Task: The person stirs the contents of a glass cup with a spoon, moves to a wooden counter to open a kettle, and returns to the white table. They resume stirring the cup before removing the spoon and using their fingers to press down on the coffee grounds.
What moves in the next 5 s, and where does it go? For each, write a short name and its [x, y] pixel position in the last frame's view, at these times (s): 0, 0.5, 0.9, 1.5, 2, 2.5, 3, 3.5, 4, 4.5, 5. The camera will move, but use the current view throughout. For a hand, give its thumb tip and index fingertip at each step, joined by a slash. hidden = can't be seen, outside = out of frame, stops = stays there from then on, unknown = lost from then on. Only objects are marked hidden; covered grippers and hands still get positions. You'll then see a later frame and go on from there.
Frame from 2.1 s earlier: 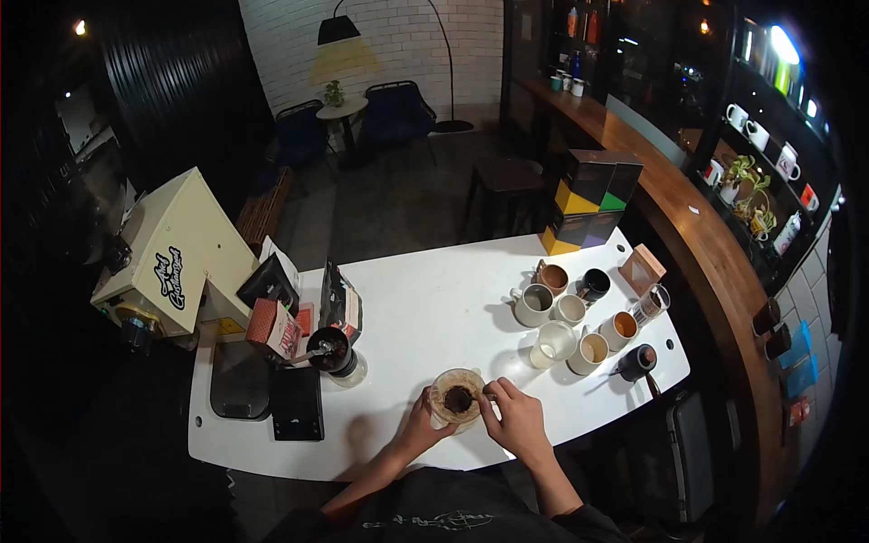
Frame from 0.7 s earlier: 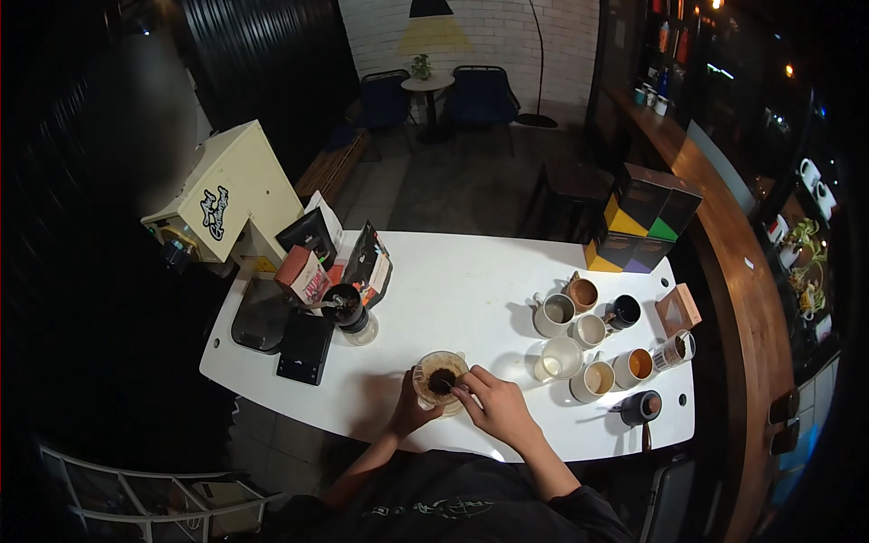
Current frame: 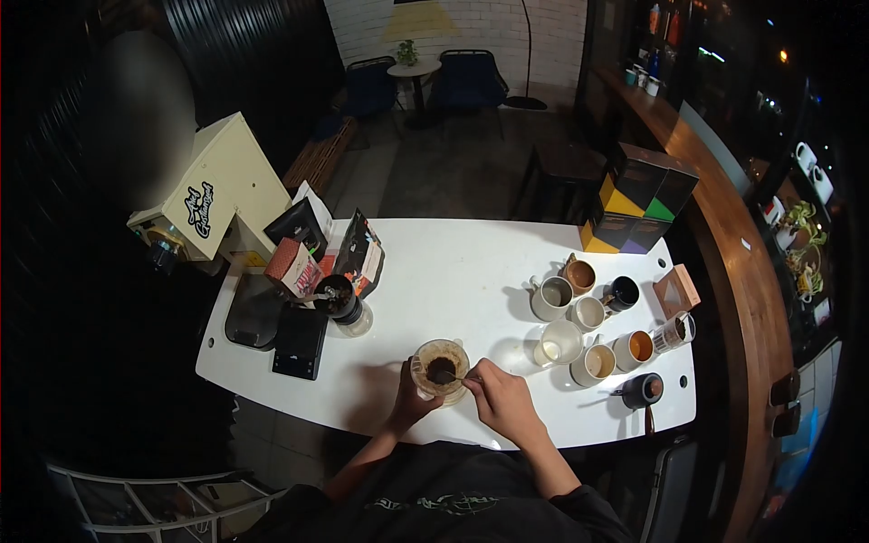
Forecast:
right hand: [470, 383]/[475, 380] [461, 382]/[470, 381] [454, 378]/[461, 376] [458, 375]/[462, 373] [461, 371]/[462, 369] [462, 369]/[464, 367] [460, 366]/[461, 364] [461, 366]/[464, 366] stops

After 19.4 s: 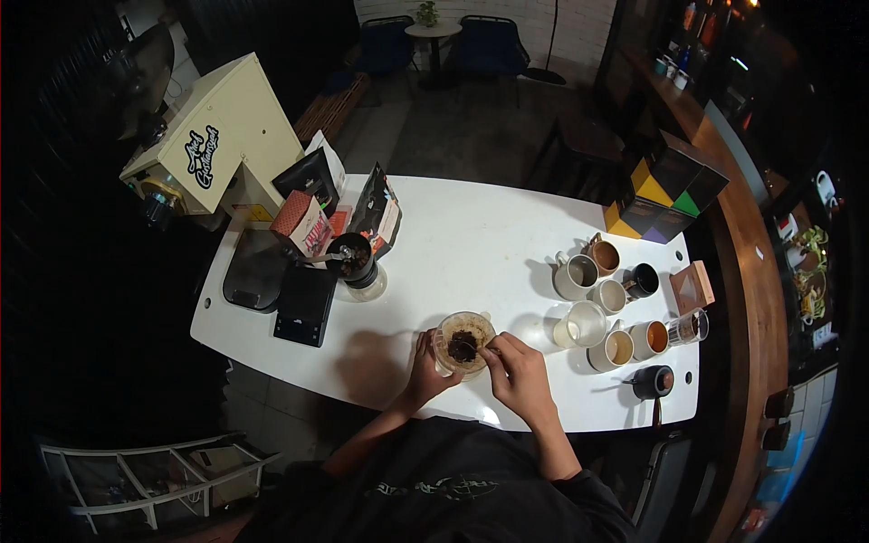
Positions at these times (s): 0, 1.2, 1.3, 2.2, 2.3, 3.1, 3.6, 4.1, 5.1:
metal spoon: [481, 349] [491, 343] [490, 342] [496, 346] [494, 347] [491, 354] [494, 359] [491, 355] [505, 347]
right hand: [487, 352]/[490, 353] [499, 349]/[503, 351] [497, 344]/[502, 349] [509, 353]/[512, 355] [508, 355]/[510, 357] [499, 353]/[502, 358] [497, 365]/[502, 368] [510, 351]/[505, 363] [536, 337]/[529, 354]

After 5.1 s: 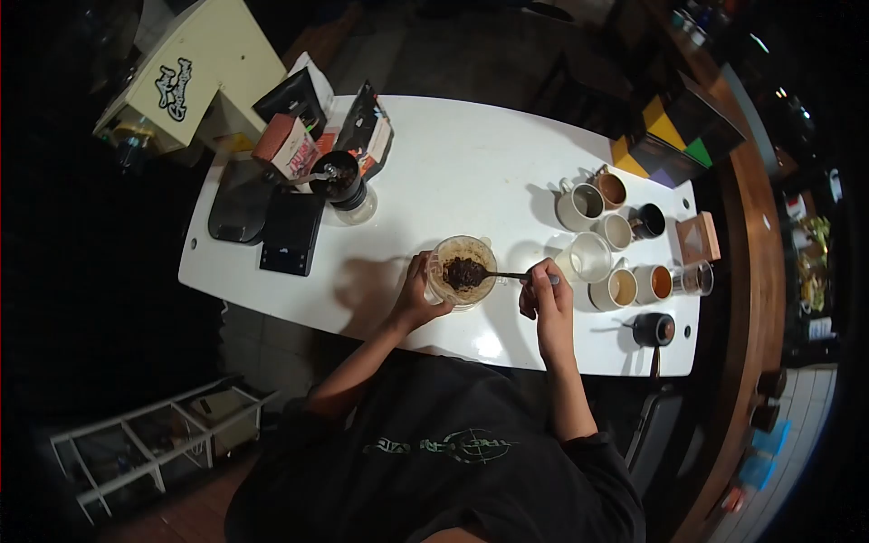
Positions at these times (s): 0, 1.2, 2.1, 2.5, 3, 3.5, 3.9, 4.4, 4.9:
metal spoon: [505, 274] [483, 289] [479, 292] [486, 290] [502, 281] [484, 290] [475, 294] [472, 289] [479, 288]
right hand: [540, 265]/[532, 284] [485, 302]/[491, 301] [488, 303]/[489, 314] [504, 293]/[505, 321] [527, 290]/[519, 319] [489, 312]/[498, 319] [485, 313]/[493, 322] [478, 306]/[485, 312] [485, 304]/[488, 308]

